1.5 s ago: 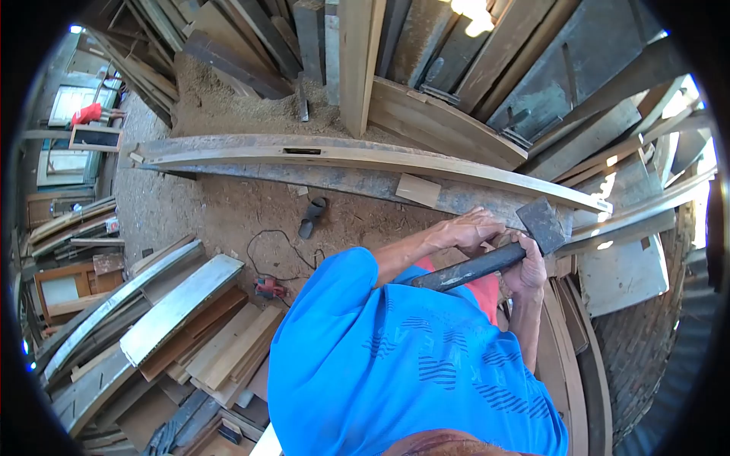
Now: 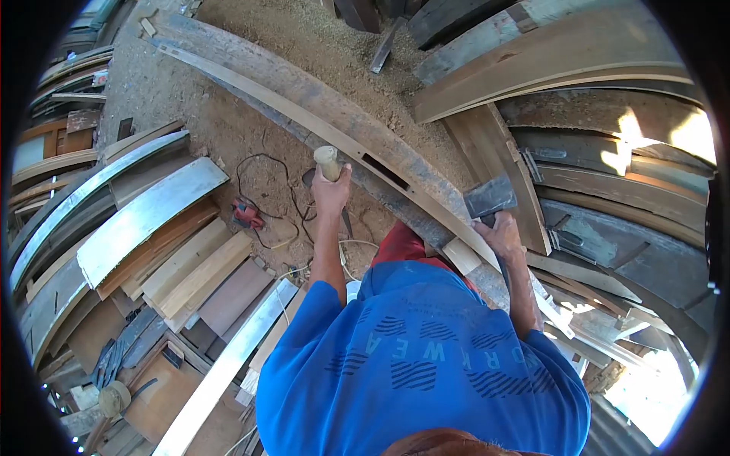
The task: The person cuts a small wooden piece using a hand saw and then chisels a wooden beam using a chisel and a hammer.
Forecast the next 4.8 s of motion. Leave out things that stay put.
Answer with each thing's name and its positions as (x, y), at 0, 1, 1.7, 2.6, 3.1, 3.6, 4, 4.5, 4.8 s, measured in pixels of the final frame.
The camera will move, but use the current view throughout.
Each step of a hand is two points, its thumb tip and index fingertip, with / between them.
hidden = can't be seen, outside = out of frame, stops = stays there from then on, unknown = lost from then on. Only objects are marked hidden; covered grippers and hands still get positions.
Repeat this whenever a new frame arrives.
square-headed hammer with dark handle: (490, 213) (482, 217) (480, 218) (481, 217) (481, 217) (482, 217) (482, 217) (488, 209) (527, 185)
wooden-handled chisel: (332, 173) (310, 160) (353, 173) (370, 175) (368, 171) (349, 177) (380, 165) (363, 165) (364, 159)
left hand: (346, 169)/(334, 164) (318, 152)/(312, 144) (360, 151)/(348, 143) (387, 151)/(375, 154) (385, 149)/(373, 148) (357, 151)/(345, 154) (394, 145)/(384, 147) (380, 146)/(369, 147) (377, 137)/(367, 141)
right hand: (476, 226)/(482, 216) (470, 235)/(477, 217) (470, 234)/(476, 220) (470, 231)/(476, 220) (469, 235)/(477, 222) (471, 231)/(477, 222) (471, 232)/(476, 221) (472, 225)/(477, 209) (499, 194)/(505, 188)

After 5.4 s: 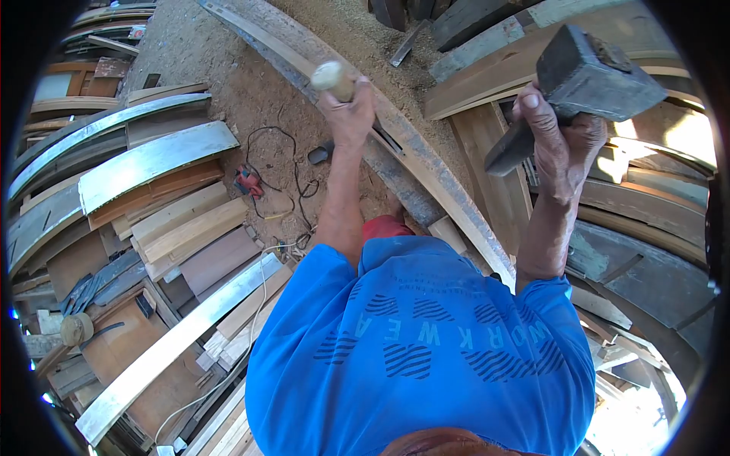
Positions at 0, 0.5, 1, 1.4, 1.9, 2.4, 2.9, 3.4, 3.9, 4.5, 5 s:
square-headed hammer with dark handle: (570, 97) (583, 100) (416, 57) (493, 8) (672, 104) (498, 122) (471, 150) (463, 97) (482, 110) (494, 116) (501, 117)
wooden-handled chisel: (348, 96) (343, 102) (367, 103) (382, 111) (390, 132) (359, 118) (331, 99) (344, 109) (338, 116) stops
left hand: (360, 80)/(353, 82) (358, 87)/(350, 89) (386, 89)/(380, 93) (403, 100)/(399, 108) (413, 127)/(409, 126) (385, 101)/(371, 102) (350, 81)/(337, 82) (363, 93)/(349, 92) (353, 96)/(341, 97) stops
right hand: (522, 93)/(533, 82) (538, 89)/(545, 76) (434, 68)/(440, 59) (435, 82)/(440, 69) (527, 60)/(537, 8) (466, 140)/(474, 127) (450, 162)/(455, 166) (439, 109)/(448, 114) (453, 121)/(461, 126) (463, 126)/(472, 128) (468, 126)/(478, 127)

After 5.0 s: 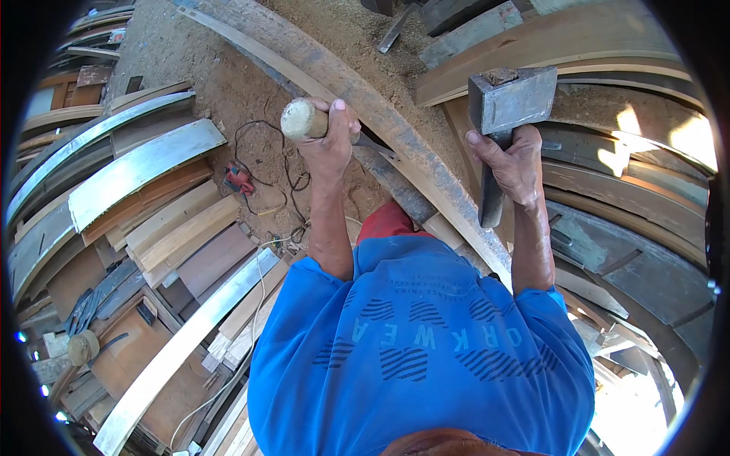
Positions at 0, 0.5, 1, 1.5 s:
square-headed hammer with dark handle: (504, 125) (507, 130) (573, 68) (599, 24)
wooden-handled chisel: (326, 127) (328, 129) (356, 124) (366, 132)
left hand: (340, 103)/(326, 106) (342, 105)/(327, 107) (382, 109)/(371, 108) (391, 116)/(383, 122)
right hand: (467, 135)/(477, 135) (472, 141)/(481, 144) (450, 98)/(466, 84) (404, 99)/(414, 80)

